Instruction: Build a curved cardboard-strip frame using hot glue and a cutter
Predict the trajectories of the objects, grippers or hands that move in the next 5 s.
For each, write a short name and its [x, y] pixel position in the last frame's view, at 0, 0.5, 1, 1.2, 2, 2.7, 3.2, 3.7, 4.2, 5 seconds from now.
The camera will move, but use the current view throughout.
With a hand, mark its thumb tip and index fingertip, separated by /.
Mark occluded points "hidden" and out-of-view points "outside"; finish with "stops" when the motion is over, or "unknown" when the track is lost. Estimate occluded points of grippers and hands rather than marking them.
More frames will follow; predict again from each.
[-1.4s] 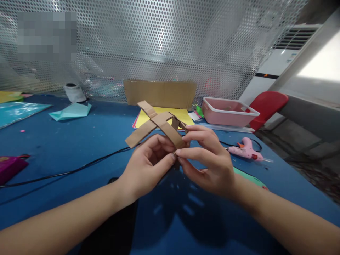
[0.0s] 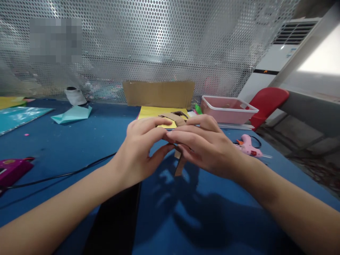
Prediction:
cardboard strip frame: [175, 122] [170, 128] [172, 131] [175, 135] [177, 137] [177, 139] [174, 128] [175, 124] [175, 122] [189, 134]
left hand: [172, 146]/[175, 143] [160, 135]/[152, 134] [157, 134]/[151, 134] [158, 143]/[152, 141] [161, 145]/[157, 137] [162, 149]/[158, 141] [164, 145]/[150, 140] [166, 150]/[160, 153] [167, 140]/[150, 141] [180, 154]/[161, 153]
right hand: [184, 142]/[167, 142] [198, 126]/[194, 120] [192, 138]/[194, 118] [195, 140]/[193, 121] [198, 139]/[192, 124] [198, 140]/[192, 125] [198, 132]/[199, 129] [190, 154]/[190, 154] [174, 149]/[173, 151] [183, 155]/[184, 157]

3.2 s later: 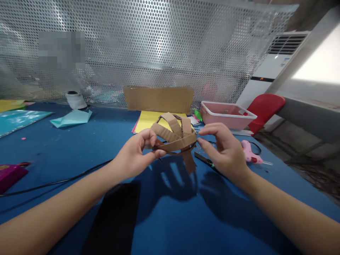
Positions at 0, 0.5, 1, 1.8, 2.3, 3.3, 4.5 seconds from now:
cardboard strip frame: [175, 135] [177, 132] [176, 129] [190, 141] [192, 144] [187, 140] [169, 146]
left hand: [165, 152]/[151, 147] [167, 157]/[161, 161] [168, 147]/[151, 148] [182, 162]/[162, 161] [182, 165]/[168, 164] [175, 154]/[190, 136] [170, 167]/[176, 148]
right hand: [200, 140]/[200, 136] [191, 162]/[191, 163] [176, 156]/[174, 158] [185, 163]/[186, 165] [184, 162]/[184, 165] [190, 167]/[190, 164] [179, 169]/[179, 170]

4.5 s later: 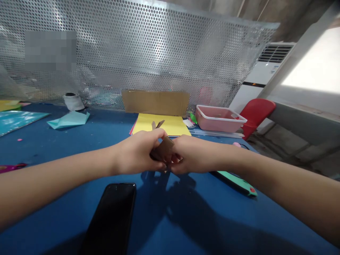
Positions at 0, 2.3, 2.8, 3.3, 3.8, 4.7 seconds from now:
cardboard strip frame: [164, 147] [154, 148] [163, 128] [162, 138] [154, 140] [160, 146]
left hand: [164, 166]/[170, 149] [161, 148]/[158, 158] [168, 152]/[164, 158] [161, 160]/[162, 166] [155, 163]/[155, 169] [159, 169]/[159, 173]
right hand: [173, 168]/[172, 169] [155, 144]/[144, 150] [174, 150]/[170, 150] [175, 175]/[167, 176] [238, 140]/[232, 143] unknown

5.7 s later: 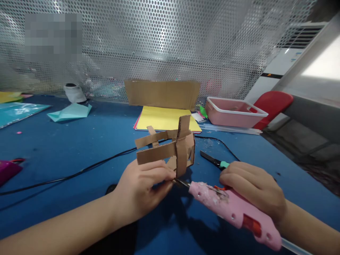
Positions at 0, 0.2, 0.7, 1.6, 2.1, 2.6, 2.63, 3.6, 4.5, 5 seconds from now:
cardboard strip frame: [175, 149] [175, 148] [172, 145] [168, 141] [169, 141] [169, 141] [169, 141] [170, 143] [172, 134] [181, 148]
pink hot glue gun: [234, 209] [234, 209] [229, 207] [251, 155] [254, 152] stops
left hand: [172, 179]/[174, 183] [171, 178]/[173, 183] [171, 175]/[172, 181] [169, 168]/[168, 177] [169, 171]/[169, 179] [168, 171]/[169, 179] [168, 170]/[168, 179] [171, 173]/[171, 181] [157, 121]/[167, 121] [169, 156]/[178, 158]
right hand: [226, 184]/[224, 191] [228, 185]/[224, 192] [229, 191]/[217, 186] [249, 153]/[243, 146] [181, 178]/[180, 184] [178, 165]/[182, 166] [178, 165]/[182, 161] [175, 168]/[182, 150] [185, 157]/[188, 125] [196, 154]/[190, 136]

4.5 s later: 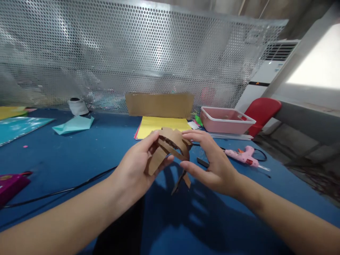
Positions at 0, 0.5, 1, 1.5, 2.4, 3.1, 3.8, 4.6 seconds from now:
cardboard strip frame: [171, 146] [179, 157] [177, 164] [180, 157] [177, 164] [173, 162] [171, 160] [169, 160]
left hand: [159, 135]/[166, 135] [169, 163]/[177, 165] [168, 188]/[166, 145] [169, 170]/[176, 143] [176, 187]/[173, 189] [190, 183]/[188, 179] [180, 173]/[183, 170] [182, 171]/[180, 163]
right hand: [182, 164]/[182, 139] [192, 161]/[186, 146] [195, 164]/[189, 157] [197, 159]/[193, 158] [192, 172]/[187, 172] [191, 170]/[180, 162] [187, 171]/[180, 168] [186, 172]/[180, 171]

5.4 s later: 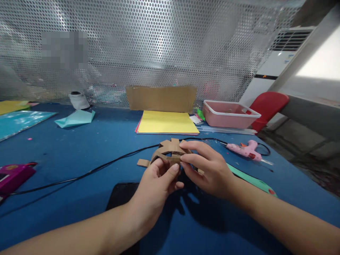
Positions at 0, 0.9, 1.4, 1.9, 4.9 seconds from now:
cardboard strip frame: [171, 152] [174, 152] [177, 151] [179, 143] [171, 132]
pink hot glue gun: [246, 151] [246, 151] [244, 137] hidden hidden
left hand: [184, 163]/[181, 157] [180, 165]/[179, 162] [185, 167]/[180, 156] [183, 168]/[189, 166] [165, 165]/[179, 174]
right hand: [186, 162]/[182, 164] [253, 138]/[245, 140] [253, 141]/[243, 136] unknown

